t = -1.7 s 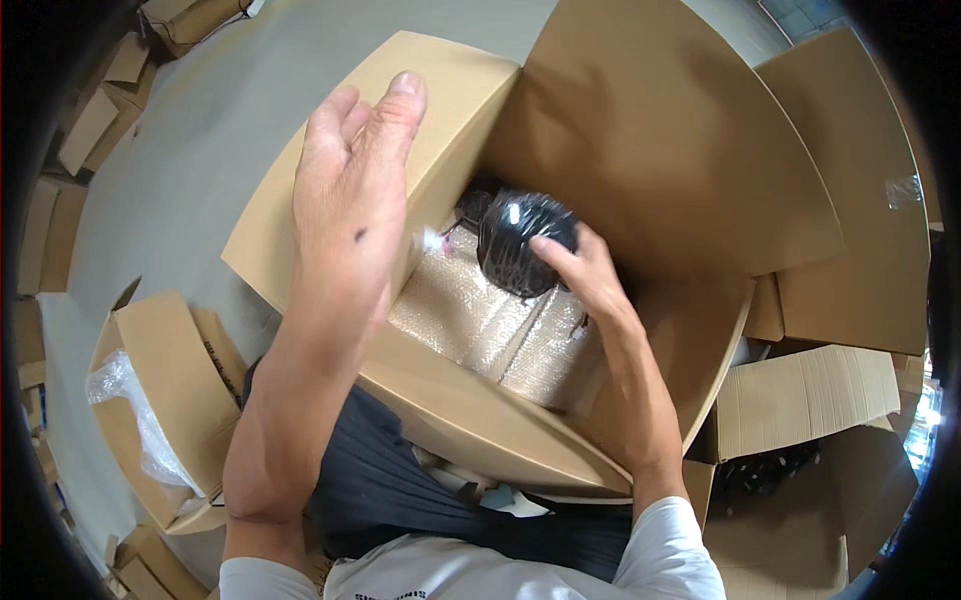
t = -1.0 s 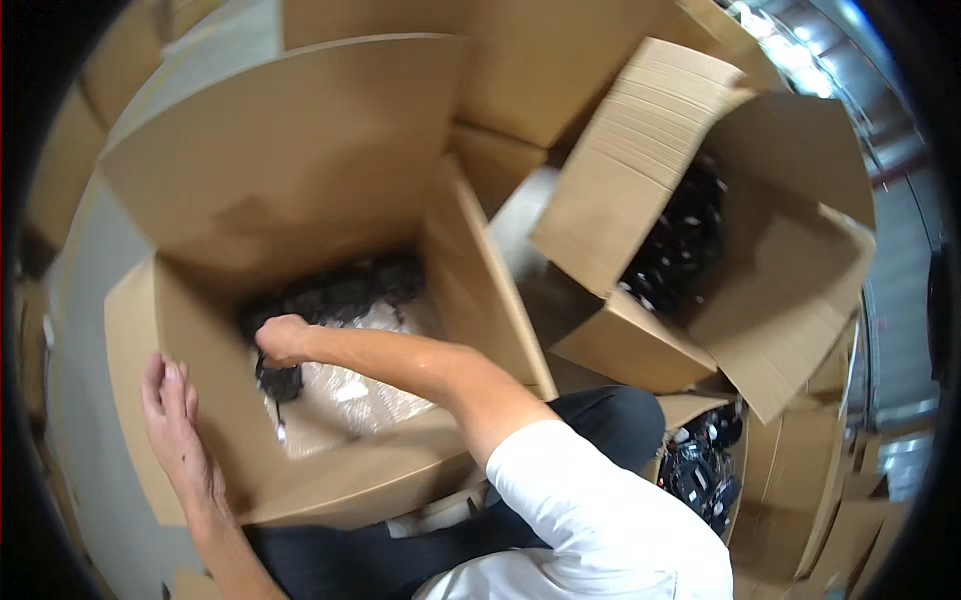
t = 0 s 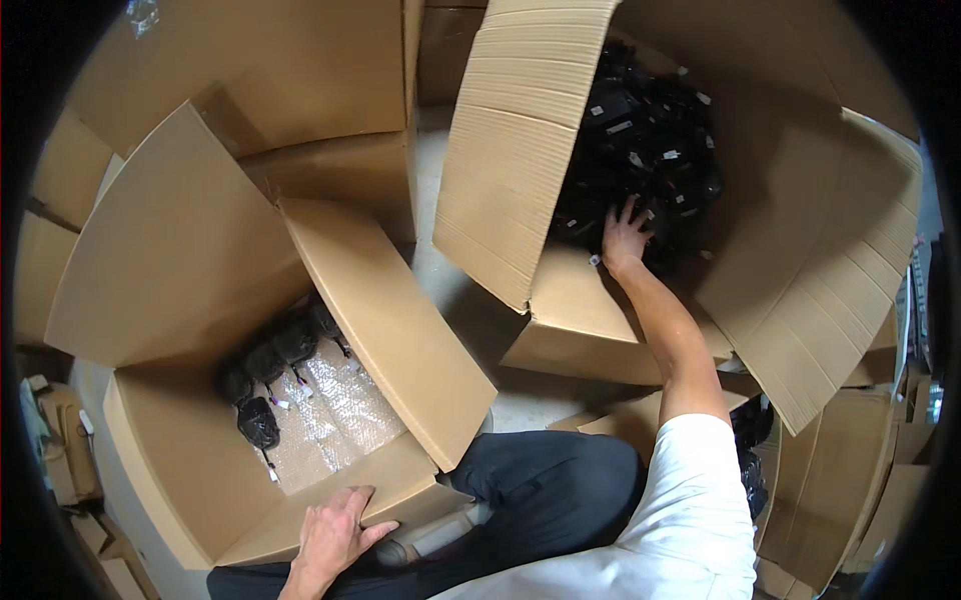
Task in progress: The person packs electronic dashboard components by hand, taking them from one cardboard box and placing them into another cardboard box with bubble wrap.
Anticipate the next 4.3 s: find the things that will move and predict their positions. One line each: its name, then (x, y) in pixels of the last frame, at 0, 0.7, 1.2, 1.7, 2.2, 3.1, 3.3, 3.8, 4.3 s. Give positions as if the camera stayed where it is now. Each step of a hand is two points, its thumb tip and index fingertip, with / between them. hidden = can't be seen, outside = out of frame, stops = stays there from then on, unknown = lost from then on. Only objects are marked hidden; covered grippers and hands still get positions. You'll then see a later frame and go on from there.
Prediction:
black dashboard unit: hidden hidden (635, 247) (572, 370) (194, 598) (300, 389) (296, 394) (286, 405) (286, 405)
black dashboard unit: hidden hidden hidden (555, 392) (229, 520) (110, 497) (113, 498) (121, 492) (266, 381)
left hand: (396, 528)/(368, 495) (395, 530)/(367, 492) (396, 527)/(366, 489) (428, 497)/(459, 448) (214, 529)/(212, 487) (100, 492)/(103, 473) (105, 496)/(108, 477) (107, 493)/(115, 471) (148, 467)/(171, 455)
right hand: (614, 234)/(615, 202) (617, 234)/(617, 213) (639, 240)/(659, 218) (675, 371)/(642, 246) (252, 556)/(202, 548) (306, 385)/(305, 372) (295, 396)/(293, 388) (211, 437)/(205, 387) (246, 366)/(252, 370)

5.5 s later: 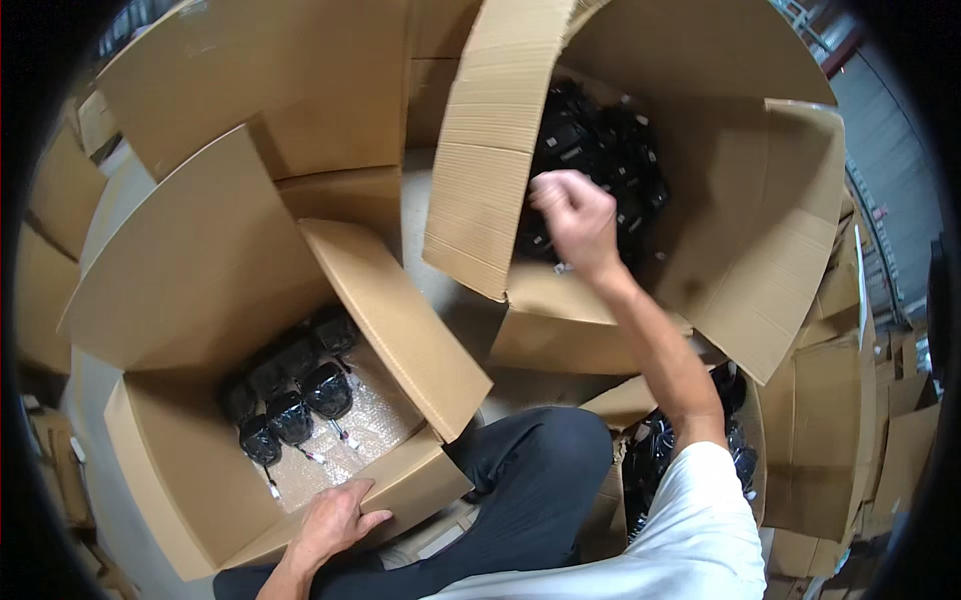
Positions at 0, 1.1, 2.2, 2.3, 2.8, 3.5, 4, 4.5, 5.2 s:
black dashboard unit: hidden hidden hidden hidden (326, 374) (349, 374) (362, 374) stops
black dashboard unit: hidden (552, 178) (288, 460) (243, 514) (168, 438) (155, 445) (159, 453) (302, 473) (285, 484)
left hand: (388, 522)/(368, 492) (389, 518)/(372, 488) (232, 460)/(252, 433) (200, 475)/(219, 446) (163, 426)/(172, 417) (158, 428)/(171, 422) (136, 441)/(160, 439) (117, 470)/(138, 456) (161, 439)/(168, 429)
right hand: (543, 184)/(536, 183) (534, 185)/(547, 175) (346, 590)/(234, 518) (314, 541)/(215, 528) (309, 347)/(331, 320) (409, 366)/(379, 339) (209, 429)/(169, 410) (285, 467)/(298, 466) (246, 448)/(246, 425)

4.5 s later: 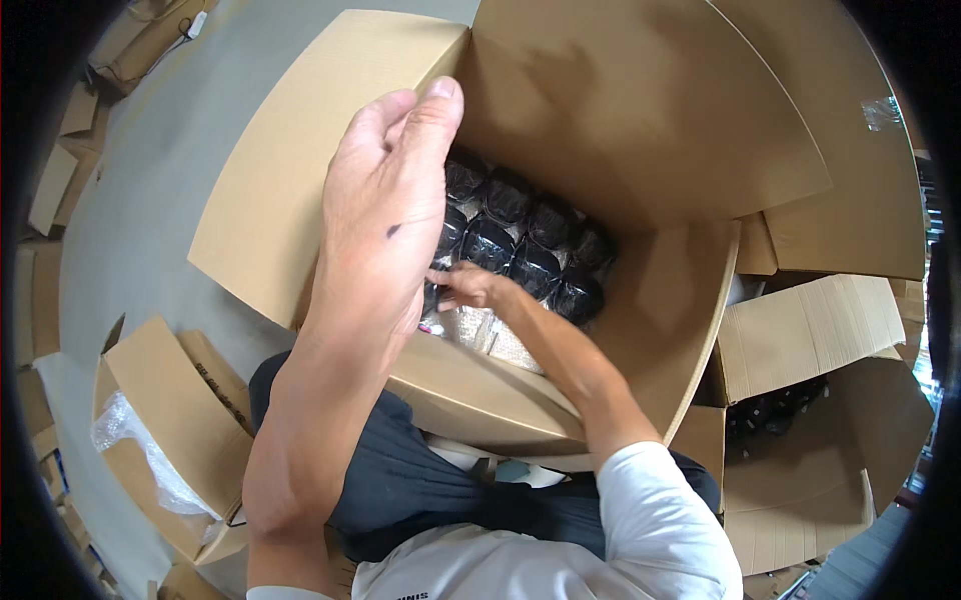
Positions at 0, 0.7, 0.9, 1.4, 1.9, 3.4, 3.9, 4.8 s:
black dashboard unit: (431, 292) (407, 283) stops
black dashboard unit: hidden hidden hidden hidden hidden (753, 456) (770, 375) (759, 321)
black dashboard unit: hidden hidden hidden hidden hidden (788, 442) (627, 402) outside
black dashboard unit: hidden hidden hidden hidden hidden hidden (743, 427) (642, 413)
left hand: (446, 81)/(417, 103) (486, 142)/(470, 136) (574, 319)/(577, 310) (578, 464)/(580, 426) (569, 463)/(579, 424) (740, 404)/(725, 402) (548, 359)/(559, 317) (580, 452)/(591, 302)
right hand: (424, 270)/(425, 279) (535, 273)/(552, 255) (783, 369)/(787, 367) (762, 367)/(778, 359) (777, 344)/(792, 335) (733, 485)/(742, 470) (703, 478)/(702, 483) (714, 479)/(831, 418)

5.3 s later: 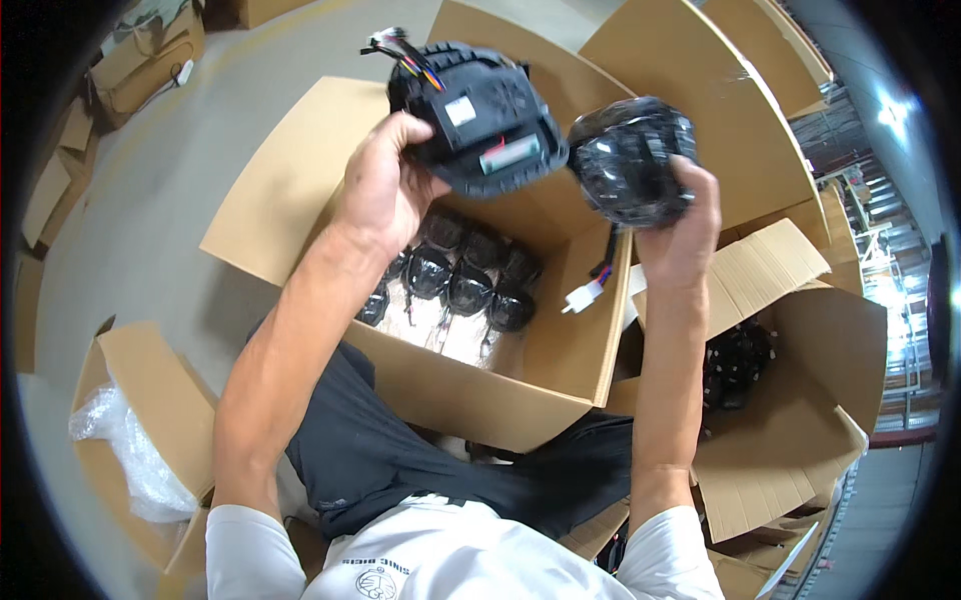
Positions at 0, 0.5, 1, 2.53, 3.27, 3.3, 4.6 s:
black dashboard unit: (632, 160) (447, 328) hidden (394, 279) (394, 279) (394, 279) hidden
black dashboard unit: hidden hidden hidden (453, 323) (427, 279) (427, 279) hidden
black dashboard unit: (478, 120) (428, 117) (404, 131) (393, 127) (427, 172) (434, 176) (484, 324)
left hand: (423, 126)/(447, 108) (375, 114)/(395, 106) (358, 127)/(381, 118) (361, 109)/(379, 119) (415, 141)/(424, 167) (418, 147)/(426, 174) (262, 166)/(264, 158)
right hand: (679, 160)/(650, 133) (442, 307)/(447, 302) (416, 314)/(409, 321) (473, 307)/(464, 312) (469, 238)/(496, 196) (468, 224)/(495, 172) (477, 332)/(478, 319)

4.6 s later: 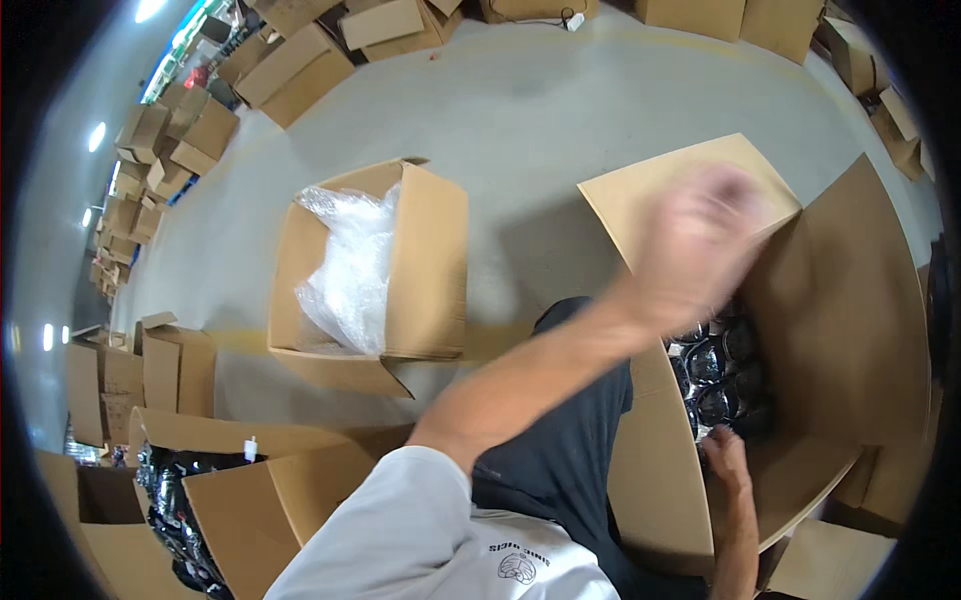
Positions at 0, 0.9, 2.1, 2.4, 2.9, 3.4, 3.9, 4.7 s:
bubble wrap sheet: (351, 267) (444, 253) (713, 382) (702, 378) (695, 371) (720, 402) stops
left hand: (754, 204)/(748, 193) (639, 295)/(644, 273) (692, 385)/(716, 333) (657, 364)/(689, 330) (609, 339)/(620, 320) (707, 443)/(701, 420) (659, 522)/(692, 505) (665, 528)/(701, 514)
right hand: (702, 444)/(710, 435) (711, 388)/(744, 317) (794, 435)/(793, 435) (783, 408)/(804, 387) (711, 431)/(714, 431) (813, 592)/(817, 593) outside (768, 598)/(784, 599)

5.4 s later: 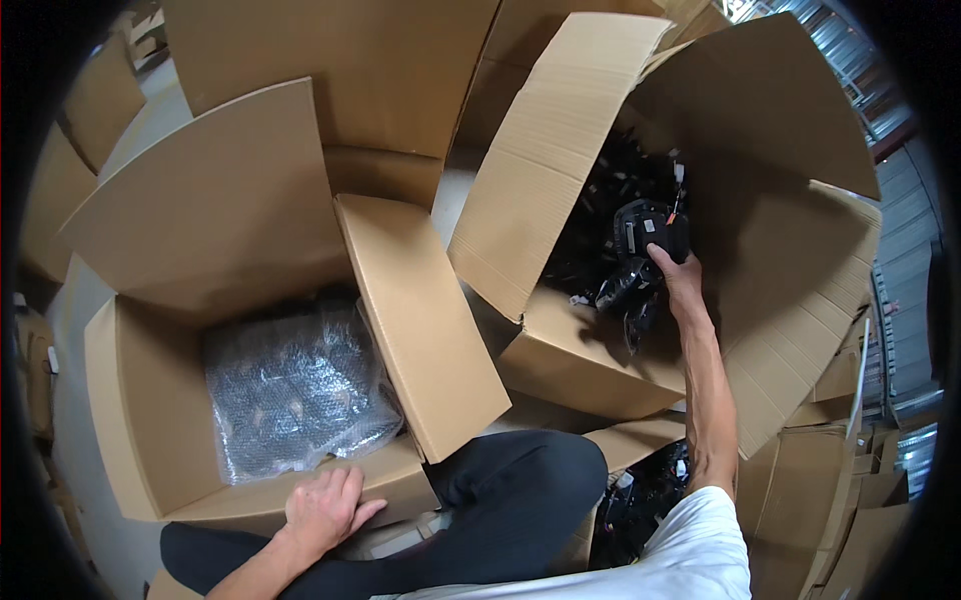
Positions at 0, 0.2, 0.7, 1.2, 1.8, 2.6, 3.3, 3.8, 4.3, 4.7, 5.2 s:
black dashboard unit: (652, 234) (669, 207) (227, 392) (221, 413) (223, 374) (177, 373) (94, 366) (72, 403) (65, 422) (63, 406) (64, 400)
black dashboard unit: hidden hidden hidden (259, 484) (263, 438) (218, 419) (138, 345) (105, 374) (98, 395) (100, 381) (102, 380)
black dashboard unit: (628, 292) (644, 312) (344, 464) (302, 455) (241, 396) (207, 342) (150, 222) (249, 374) (240, 361) hidden hidden
left hand: (382, 507)/(357, 476) (390, 497)/(367, 461) (199, 468)/(188, 330) (211, 448)/(242, 411) (226, 391)/(235, 381) (169, 378)/(192, 354) (113, 372)/(126, 344) (97, 407)/(103, 384) (93, 446)/(94, 418) (93, 425)/(95, 398) (93, 421)/(96, 394)
right hand: (651, 246)/(659, 235) (675, 233)/(678, 214) (253, 410)/(250, 348) (209, 402)/(228, 385) (202, 344)/(210, 345) (198, 495)/(147, 437) (148, 261)/(172, 200) (242, 354)/(253, 361) (228, 373)/(238, 385) (343, 317)/(338, 302) (351, 316)/(356, 301)

